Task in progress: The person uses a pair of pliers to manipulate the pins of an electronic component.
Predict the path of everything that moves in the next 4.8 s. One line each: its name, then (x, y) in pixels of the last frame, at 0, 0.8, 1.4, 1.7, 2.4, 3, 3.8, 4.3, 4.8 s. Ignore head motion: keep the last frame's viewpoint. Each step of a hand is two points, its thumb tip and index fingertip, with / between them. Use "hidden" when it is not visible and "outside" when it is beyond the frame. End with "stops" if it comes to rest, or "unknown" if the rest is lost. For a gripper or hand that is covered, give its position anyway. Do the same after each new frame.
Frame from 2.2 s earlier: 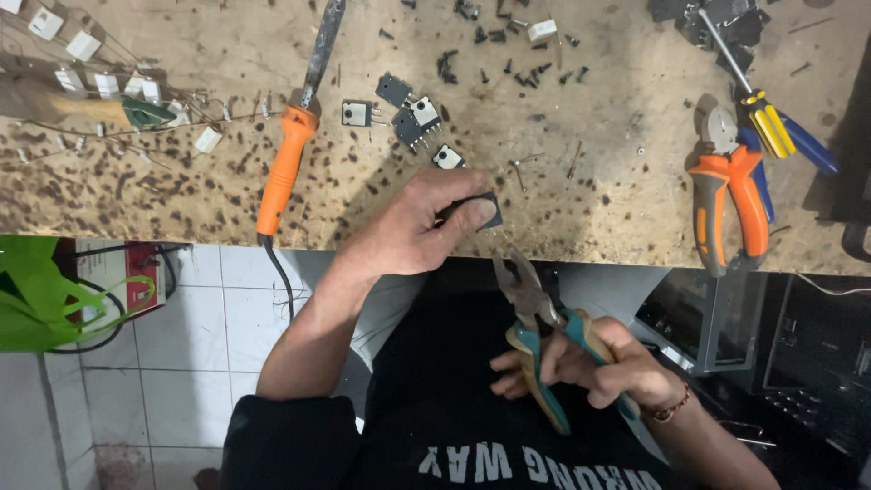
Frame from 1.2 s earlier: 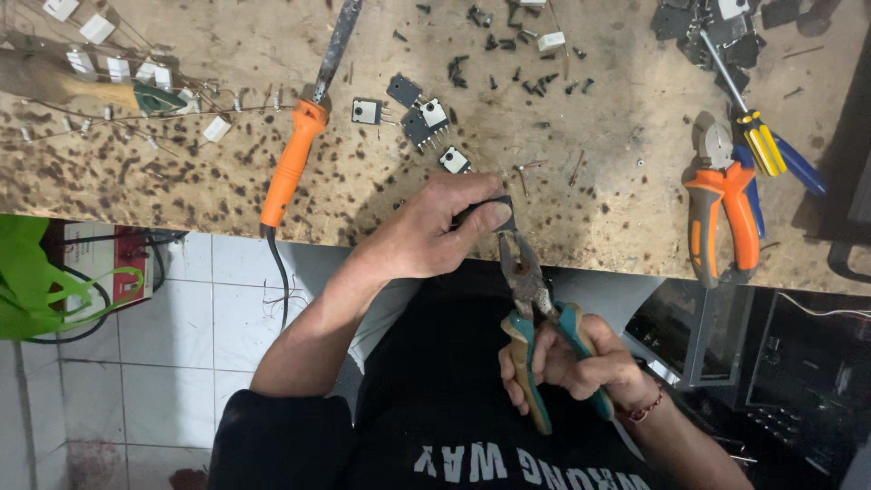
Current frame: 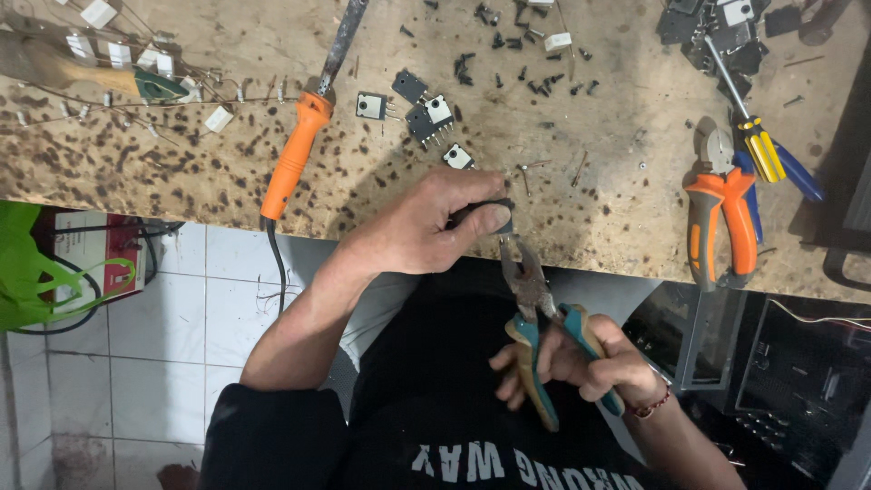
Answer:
teal and tan handled pliers: (539, 308) (537, 302) (539, 294) (536, 294) (524, 279) (523, 284) (563, 336) (571, 339) (590, 324)
black power transistor: (498, 218) (501, 209) (503, 209) (505, 202) (495, 194) (498, 199) hidden hidden hidden
left hand: (503, 212)/(478, 229) (504, 200)/(473, 220) (507, 203)/(481, 224) (506, 192)/(477, 220) (501, 190)/(480, 210) (503, 192)/(476, 215) (507, 77)/(513, 56) outside/(707, 1) (619, 76)/(644, 54)
right hand: (577, 389)/(545, 379) (568, 388)/(535, 369) (570, 384)/(532, 363) (568, 379)/(531, 361) (560, 360)/(519, 345) (557, 354)/(521, 351) (596, 412)/(565, 386) (605, 411)/(578, 387) (606, 409)/(577, 371)

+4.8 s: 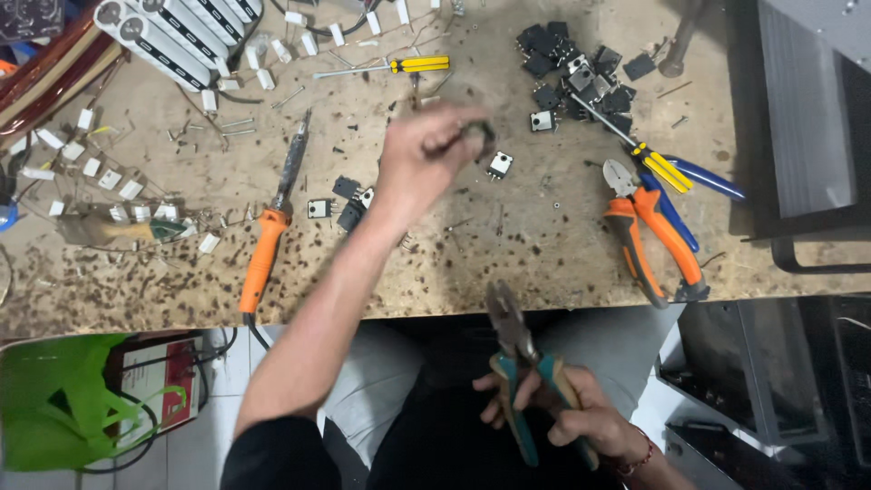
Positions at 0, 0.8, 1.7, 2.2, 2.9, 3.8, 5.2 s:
teal and tan handled pliers: (523, 354) (491, 361) (470, 379) (487, 366) (478, 356) stops
black power transistor: (478, 136) (414, 285) (430, 324) (430, 303) (429, 291) (418, 281) (423, 284)
left hand: (478, 138)/(486, 118) (422, 294)/(427, 257) (410, 317)/(444, 304) (418, 305)/(425, 286) (407, 303)/(438, 263) (417, 282)/(420, 255) (429, 281)/(422, 270)
right hand: (554, 441)/(520, 405) (522, 435)/(496, 412) (509, 425)/(487, 435) (511, 426)/(495, 415) (508, 425)/(483, 404) (512, 430)/(487, 403) (510, 421)/(479, 395)

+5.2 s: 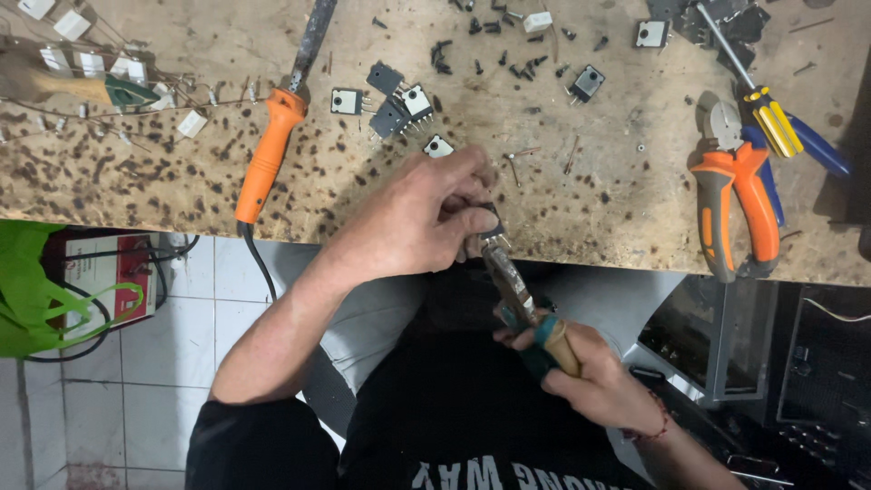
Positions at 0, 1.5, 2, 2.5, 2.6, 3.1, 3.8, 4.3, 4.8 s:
left hand: (493, 219)/(491, 204) (481, 228)/(488, 211) (485, 235)/(496, 215) (484, 229)/(487, 215) (485, 230)/(487, 211) (499, 221)/(492, 203) (486, 230)/(492, 198) (485, 218)/(484, 199) (476, 224)/(480, 200)
right hand: (544, 379)/(515, 349) (560, 407)/(529, 378) (556, 394)/(529, 362) (539, 379)/(534, 372) (536, 379)/(526, 366) (544, 379)/(517, 338) (541, 361)/(519, 337) (553, 390)/(526, 354) (545, 362)/(526, 344)

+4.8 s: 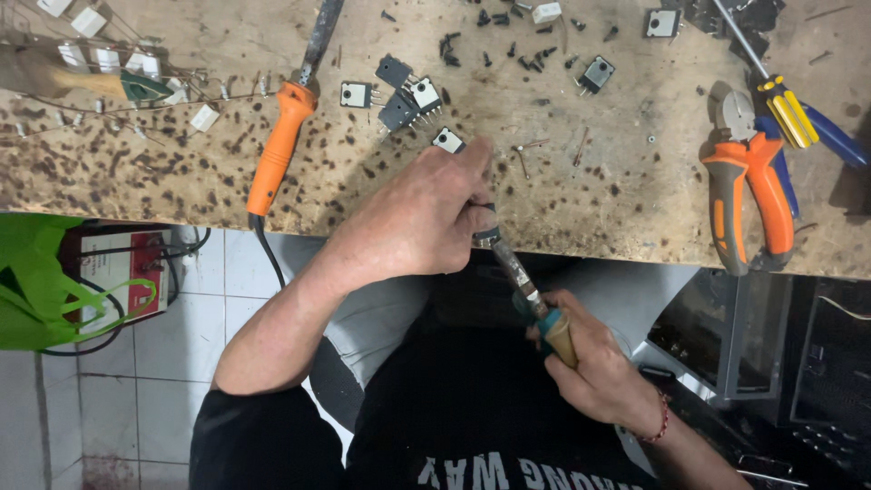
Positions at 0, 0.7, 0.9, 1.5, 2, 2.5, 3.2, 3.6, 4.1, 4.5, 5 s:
teal and tan handled pliers: (536, 302) (546, 311) (549, 318) (571, 314) (542, 302) (531, 306) (543, 316) (537, 316) (532, 317) (520, 328) (518, 333)
black power transistor: (485, 226) (428, 90) (428, 88) (426, 81) stops
black transistor with metal back: (596, 73) (596, 73) (596, 73) (585, 79) (492, 206) (477, 219) (479, 235) (485, 232) (482, 236) (477, 245) (477, 249)
left hand: (484, 217)/(489, 192) (391, 121)/(436, 123) (512, 80)/(528, 51) (587, 84)/(595, 83) (489, 210)/(497, 207) (477, 219)/(491, 206) (481, 232)/(488, 230) (481, 229)/(499, 219) (481, 231)/(498, 219) (465, 235)/(478, 251) (472, 246)/(482, 258)
right hand: (553, 356)/(534, 338) (556, 378)/(536, 342) (562, 379)/(542, 344) (582, 388)/(558, 346) (581, 392)/(535, 368) (558, 391)/(540, 369) (582, 400)/(551, 369) (579, 393)/(545, 380) (578, 395)/(551, 384) (554, 402)/(523, 391) (547, 403)/(530, 392)

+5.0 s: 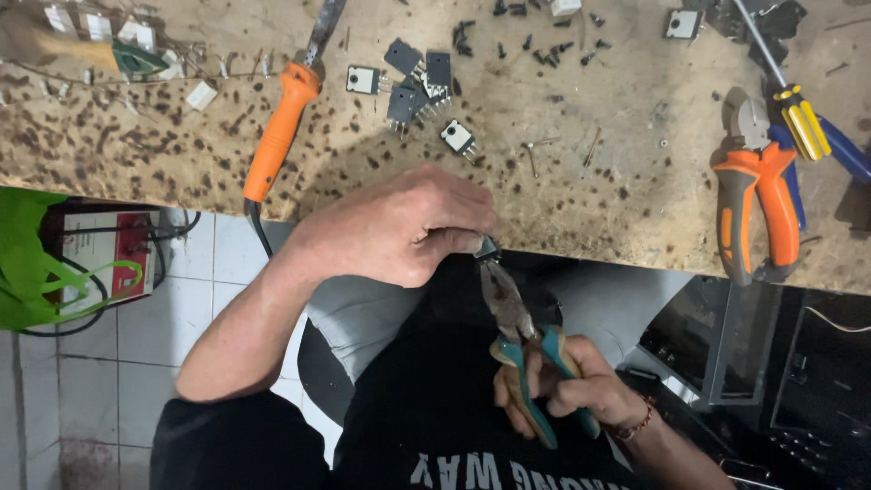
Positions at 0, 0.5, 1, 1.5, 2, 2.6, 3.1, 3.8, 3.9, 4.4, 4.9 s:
teal and tan handled pliers: (521, 333) (527, 325) (536, 333) (531, 310) (532, 308) (534, 302) (530, 298) (552, 318) (553, 319) (549, 315) (541, 309)
black transistor with metal back: (485, 246) (501, 236) (504, 206) (506, 213) (497, 217) (496, 224) (501, 217) (509, 221) (510, 226) (510, 214) (515, 220)
left hand: (480, 243)/(490, 255) (504, 229)/(499, 246) (513, 185)/(522, 196) (511, 193)/(502, 211) (503, 204)/(491, 223) (506, 212)/(486, 235) (509, 204)/(493, 222) (517, 204)/(522, 214) (521, 212)/(528, 218) (517, 196)/(518, 212) (525, 206)/(515, 221)
right hand: (548, 407)/(531, 394) (566, 411)/(524, 385) (566, 420)/(535, 392) (535, 382)/(514, 345) (539, 353)/(527, 348) (537, 369)/(517, 333) (535, 354)/(530, 353) (587, 399)/(554, 384) (592, 401)/(553, 386) (594, 394)/(550, 387) (585, 394)/(535, 377)

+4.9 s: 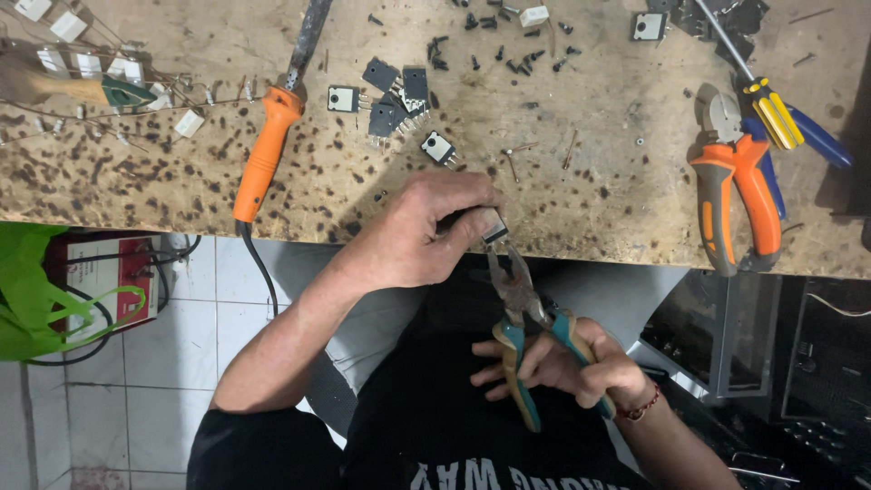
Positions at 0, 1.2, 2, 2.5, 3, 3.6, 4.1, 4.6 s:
teal and tan handled pliers: (527, 310) (527, 311) (521, 318) (528, 308) (530, 307) (547, 328) (581, 326) (524, 317)
black transistor with metal back: (493, 226) (481, 226) (485, 220) (490, 231) (419, 125) (422, 98) stops
black transistor with metal back: (648, 26) (648, 26) (648, 26) (648, 26) (648, 26) (648, 26) (646, 74) (465, 226)
left hand: (501, 212)/(493, 227) (491, 212)/(487, 226) (489, 209)/(493, 222) (494, 220)/(495, 229) (419, 113)/(433, 100) (641, 2)/(641, 24) (663, 86)/(660, 96) (464, 228)/(479, 221)
right hand: (572, 392)/(524, 378) (565, 386)/(519, 367) (565, 395)/(519, 374) (564, 385)/(519, 368) (576, 374)/(522, 359) (591, 411)/(548, 376) (615, 415)/(571, 377) (562, 410)/(520, 386)

